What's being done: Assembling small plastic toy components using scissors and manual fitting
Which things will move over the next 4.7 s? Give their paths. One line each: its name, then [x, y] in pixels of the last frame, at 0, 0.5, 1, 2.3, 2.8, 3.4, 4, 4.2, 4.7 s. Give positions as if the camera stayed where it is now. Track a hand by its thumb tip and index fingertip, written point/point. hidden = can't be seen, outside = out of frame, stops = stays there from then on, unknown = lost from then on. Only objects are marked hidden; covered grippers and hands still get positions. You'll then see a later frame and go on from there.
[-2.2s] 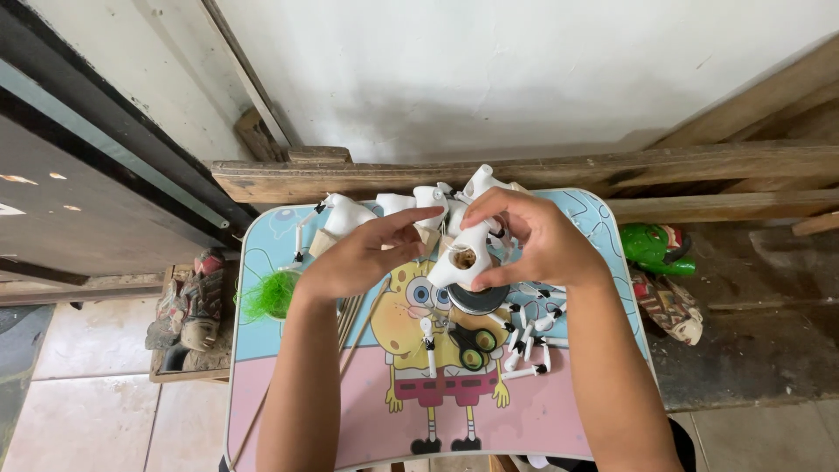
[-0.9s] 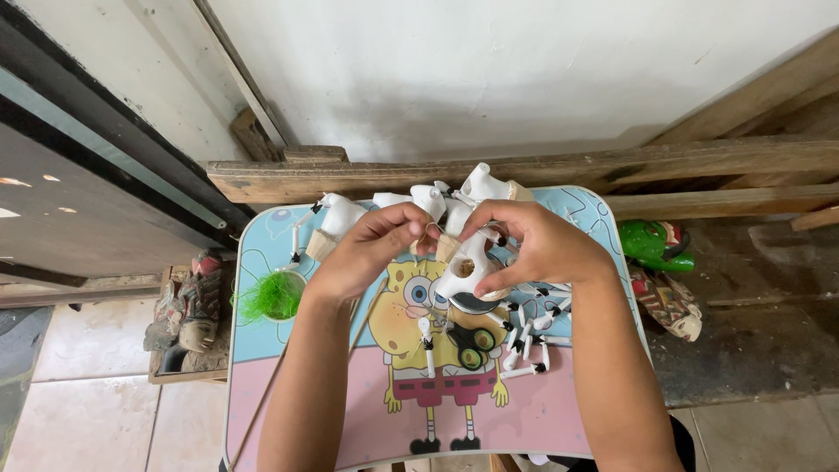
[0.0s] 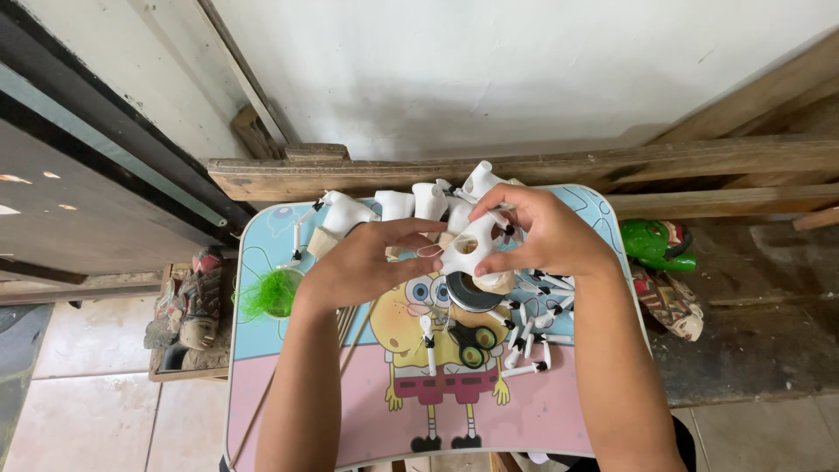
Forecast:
white toy torso: [475, 249] [470, 249] [475, 258] [477, 269] stops
thin white string: [430, 249] [431, 239] [437, 249] [473, 247] [479, 237] [495, 239] [503, 237] [503, 234] [483, 235]
white and black jointed toy arm: [509, 231] [507, 231] [507, 249] hidden [516, 260] stops
left hand: [435, 267]/[444, 231] [420, 241]/[431, 233] [436, 249]/[440, 250] [473, 248]/[476, 237] [483, 242]/[466, 231] [486, 255]/[487, 237] [484, 257]/[490, 239] [487, 254]/[488, 239] [483, 246]/[484, 229]
right hand: [478, 273]/[472, 218] [471, 279]/[477, 223] [474, 290]/[469, 231] [484, 271]/[479, 227] [478, 231]/[474, 228] [512, 233]/[510, 224] [527, 234]/[520, 232] [526, 232]/[520, 229] [494, 245]/[492, 240]

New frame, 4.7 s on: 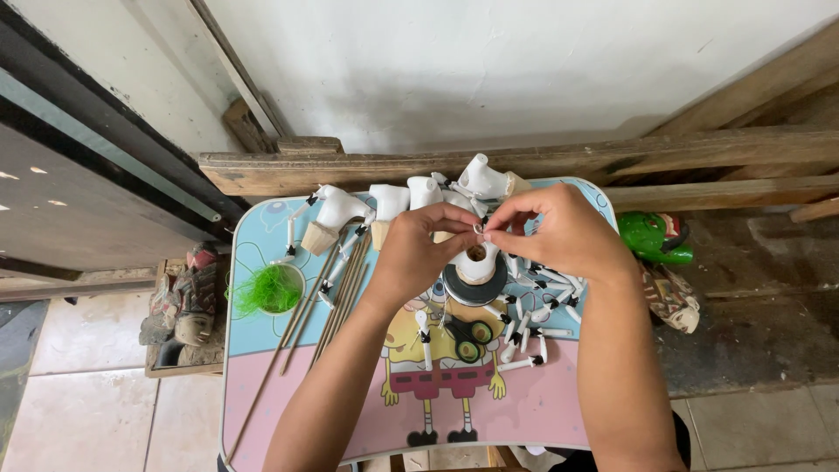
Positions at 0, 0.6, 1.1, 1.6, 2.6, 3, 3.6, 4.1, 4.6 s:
thin white string: [480, 231] [491, 222] [491, 221] [482, 220] [491, 215] [494, 219] [503, 218] [501, 213] [495, 218]
right hand: [491, 240]/[488, 235] [503, 213]/[501, 215] [497, 210]/[493, 213] [491, 253]/[490, 230] [489, 226]/[491, 221] [496, 221]/[497, 213] [528, 215]/[527, 212] [531, 220]/[523, 197] [513, 218]/[508, 214]

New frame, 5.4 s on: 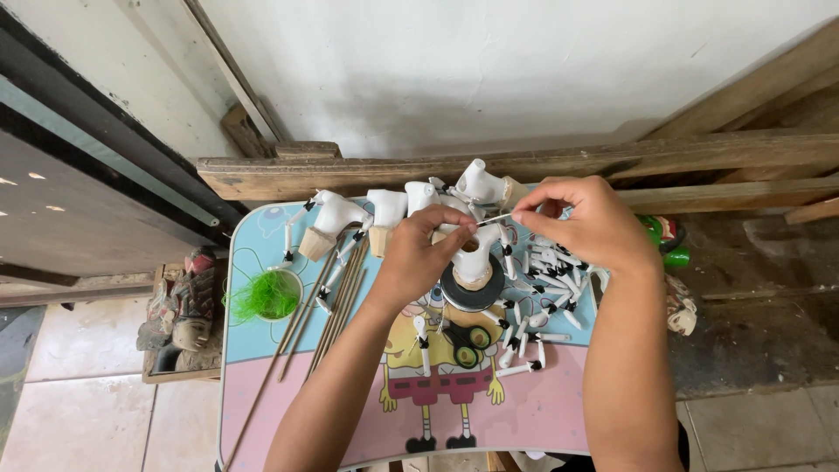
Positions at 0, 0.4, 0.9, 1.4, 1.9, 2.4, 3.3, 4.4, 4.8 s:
thin white string: [496, 219] [475, 219] [473, 221] [486, 222] [493, 215] [480, 219] [472, 222] stops
left hand: [476, 232]/[477, 227] [473, 231]/[475, 225] [474, 228]/[477, 225] [489, 239]/[490, 214] [479, 235]/[480, 229] stops
right hand: [519, 219]/[515, 218] [486, 229]/[485, 226] [485, 228]/[485, 229] [496, 218]/[495, 214] [509, 207]/[509, 203] [496, 225]/[491, 218] [483, 228]/[486, 228] stops

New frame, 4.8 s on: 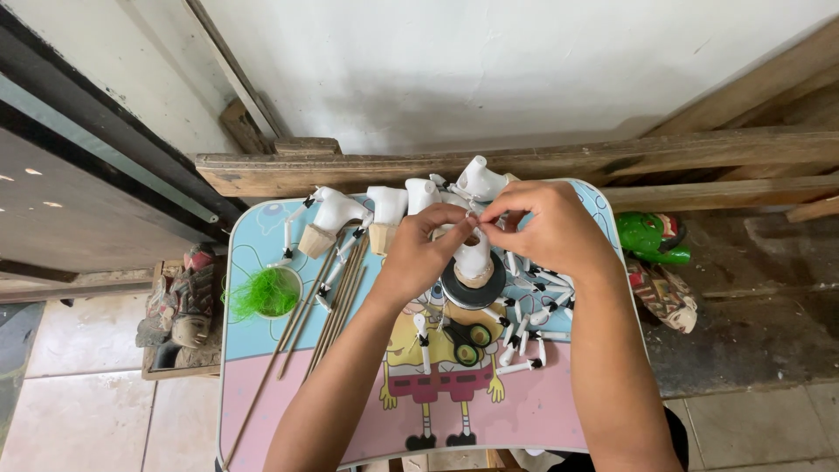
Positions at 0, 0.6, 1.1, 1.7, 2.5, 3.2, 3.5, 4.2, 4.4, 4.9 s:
left hand: [473, 224]/[479, 224] [473, 225]/[478, 221] [474, 223]/[474, 217] [467, 224]/[467, 217] [472, 221]/[468, 214] [466, 222]/[466, 217] [467, 222]/[464, 216] [461, 219]/[460, 213] stops
right hand: [482, 225]/[483, 223] [488, 224]/[486, 216] [483, 223]/[484, 215] [479, 220]/[481, 214] [477, 215]/[478, 217] [478, 219]/[474, 219] [476, 232]/[477, 222] [470, 228]/[469, 222] [470, 227]/[469, 220] [467, 225]/[465, 216]

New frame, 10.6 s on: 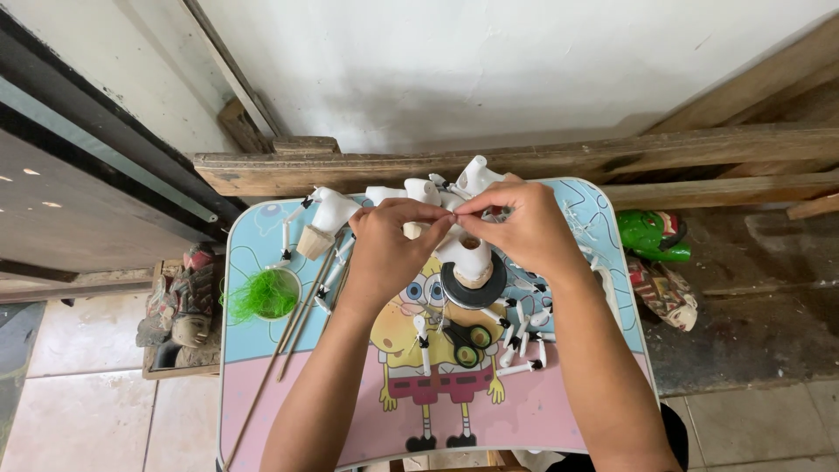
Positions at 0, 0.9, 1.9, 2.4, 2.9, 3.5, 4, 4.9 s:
thin white string: [454, 216] [449, 228] [502, 221] [453, 238] [454, 240] [456, 241] [449, 236] [448, 235]
white and black jointed toy arm: hidden hidden [506, 244] [511, 220] [506, 233] [501, 246] stops
left hand: [452, 220]/[448, 216] [446, 233]/[444, 230] [486, 268]/[466, 228] stops
right hand: [461, 219]/[456, 211] [459, 230]/[453, 222] [511, 225]/[504, 220] [523, 206]/[511, 208] [504, 219]/[503, 216] [509, 221]/[497, 220] [504, 226]/[502, 224] [500, 225]/[501, 220]

